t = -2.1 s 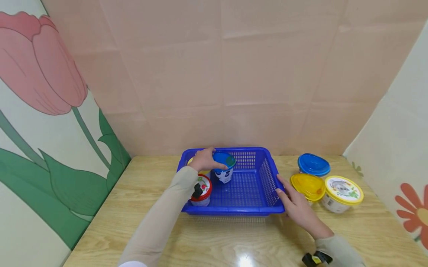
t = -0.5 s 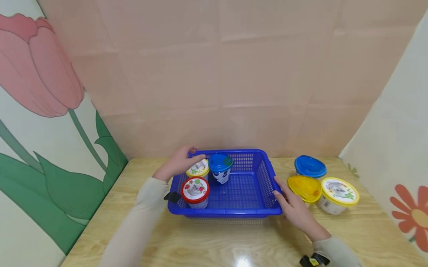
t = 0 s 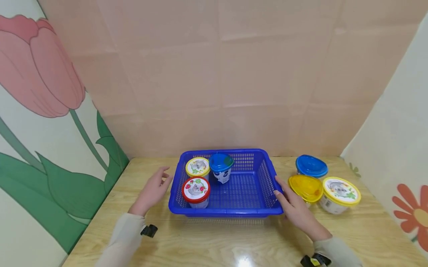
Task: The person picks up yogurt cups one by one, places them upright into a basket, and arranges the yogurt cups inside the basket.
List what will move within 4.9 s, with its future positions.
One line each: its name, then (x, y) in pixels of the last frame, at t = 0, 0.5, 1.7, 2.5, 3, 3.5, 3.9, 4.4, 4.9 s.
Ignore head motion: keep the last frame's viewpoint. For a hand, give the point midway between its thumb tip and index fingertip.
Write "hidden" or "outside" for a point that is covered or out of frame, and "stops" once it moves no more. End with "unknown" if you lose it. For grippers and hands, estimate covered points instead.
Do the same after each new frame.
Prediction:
left hand: (179, 171) (182, 180) (186, 183) stops
right hand: (283, 184) (283, 184) (283, 184) (283, 184) (283, 184) (283, 183) (282, 183) (284, 183) (296, 188)

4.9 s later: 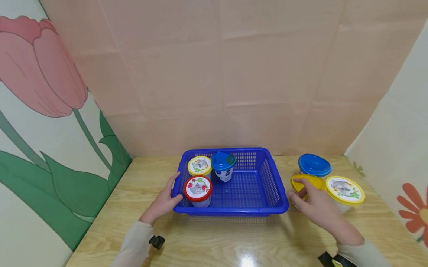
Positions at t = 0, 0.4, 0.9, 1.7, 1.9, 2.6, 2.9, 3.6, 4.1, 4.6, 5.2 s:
yogurt cup with triangular yellow lid: (307, 187) (305, 191) (305, 192) (303, 191) (303, 191) (301, 191) (302, 190) (302, 184) (303, 177) (302, 166) (285, 159)
right hand: (299, 187) (317, 183) (318, 185) (315, 188) (315, 186) (315, 183) (315, 183) (316, 179) (316, 172) (314, 161) (298, 154)

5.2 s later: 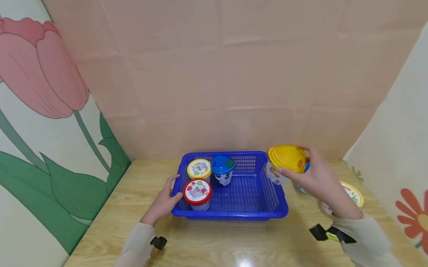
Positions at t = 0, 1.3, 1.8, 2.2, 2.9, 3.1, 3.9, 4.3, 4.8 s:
yogurt cup with triangular yellow lid: (285, 162) (246, 172) (238, 178) (231, 182) (227, 189) (225, 189) stops
right hand: (298, 158) (257, 167) (249, 173) (241, 178) (237, 183) (235, 184) stops

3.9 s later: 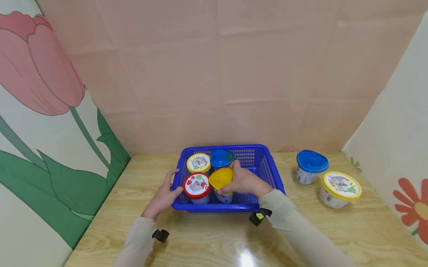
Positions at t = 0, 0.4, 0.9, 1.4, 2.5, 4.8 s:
right hand: (232, 180) (236, 178) (234, 180) (233, 180) (236, 178) (403, 184)

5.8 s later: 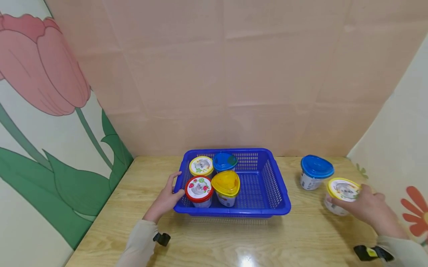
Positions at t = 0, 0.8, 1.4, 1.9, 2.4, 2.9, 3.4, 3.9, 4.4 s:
round yogurt cup with yellow-rimmed picture lid: (342, 196) (342, 196) (341, 196) (341, 193) (341, 192) (338, 186) (329, 175) (310, 163) (290, 158)
right hand: (357, 195) (357, 194) (357, 193) (357, 191) (357, 188) (355, 184) (344, 173) (320, 162) (303, 156)

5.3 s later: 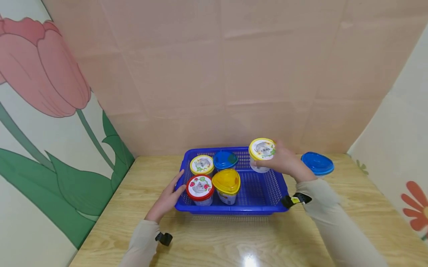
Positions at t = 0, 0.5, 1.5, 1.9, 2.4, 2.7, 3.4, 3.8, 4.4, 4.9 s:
round yogurt cup with yellow-rimmed picture lid: (262, 154) (255, 158) (251, 166) stops
right hand: (271, 153) (264, 157) (260, 162) (260, 164) (260, 167) stops

